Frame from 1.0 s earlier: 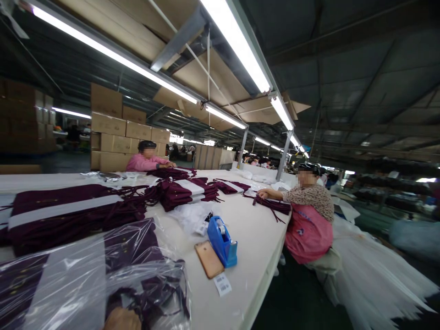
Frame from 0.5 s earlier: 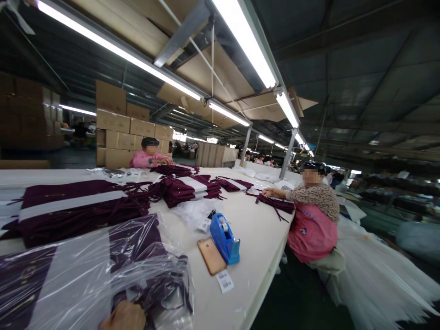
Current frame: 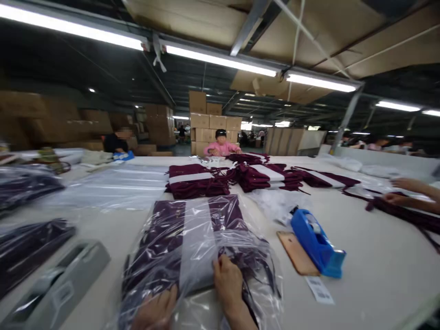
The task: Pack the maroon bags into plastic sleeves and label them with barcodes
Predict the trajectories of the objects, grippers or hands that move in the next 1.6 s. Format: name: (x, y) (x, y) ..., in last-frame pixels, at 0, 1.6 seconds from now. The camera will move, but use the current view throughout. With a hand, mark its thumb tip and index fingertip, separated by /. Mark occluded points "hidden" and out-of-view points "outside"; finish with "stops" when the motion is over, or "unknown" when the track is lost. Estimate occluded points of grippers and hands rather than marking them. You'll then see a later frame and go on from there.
left hand: (158, 296)/(172, 285) (156, 290)/(172, 267)
right hand: (218, 256)/(217, 260) (237, 311)/(231, 285)

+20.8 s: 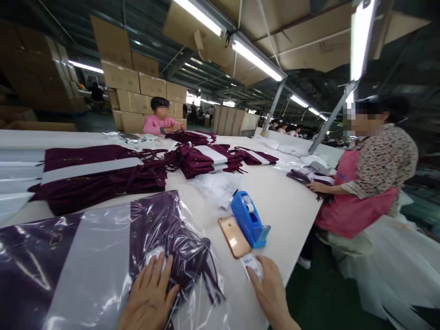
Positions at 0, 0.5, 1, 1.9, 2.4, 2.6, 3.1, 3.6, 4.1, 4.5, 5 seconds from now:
small white barcode sticker: hidden hidden hidden hidden hidden hidden (253, 281) (255, 288) (255, 291) outside outside
left hand: (174, 285)/(172, 258) (177, 277)/(177, 252) (238, 278)/(244, 282) (252, 287)/(254, 276) (251, 285)/(252, 273) (251, 284)/(250, 272) (249, 285)/(246, 276) (251, 286)/(245, 281) (248, 289)/(248, 282) (241, 310)/(243, 308) outside
right hand: (248, 265)/(250, 256) (250, 269)/(255, 259) (255, 281)/(260, 274) (254, 280)/(244, 268) (251, 274)/(245, 271) (251, 271)/(246, 273) (262, 255)/(254, 252) (255, 278)/(251, 267) (266, 268)/(264, 258) outside/(274, 302) outside/(221, 327)

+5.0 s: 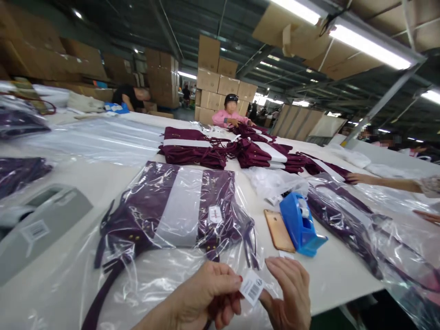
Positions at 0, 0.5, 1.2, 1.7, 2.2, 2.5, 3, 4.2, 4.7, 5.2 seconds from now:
maroon bag in clear plastic sleeve: (180, 213) (180, 213) (180, 213) (180, 213) (180, 213) (180, 213) (180, 213) (182, 208) (175, 216) (166, 222)
small white barcode sticker: (252, 287) (185, 278) (160, 169) (169, 175) (170, 176) (166, 173) (167, 177) stops
left hand: (249, 279)/(240, 292) (186, 277)/(188, 273) (160, 165)/(157, 172) (168, 171)/(166, 176) (169, 175)/(166, 178) (168, 175)/(167, 178) (165, 180)/(164, 178) (148, 218)/(154, 211) outside outside
right hand: (257, 286)/(265, 266) (197, 276)/(202, 236) (177, 217)/(172, 209) unknown

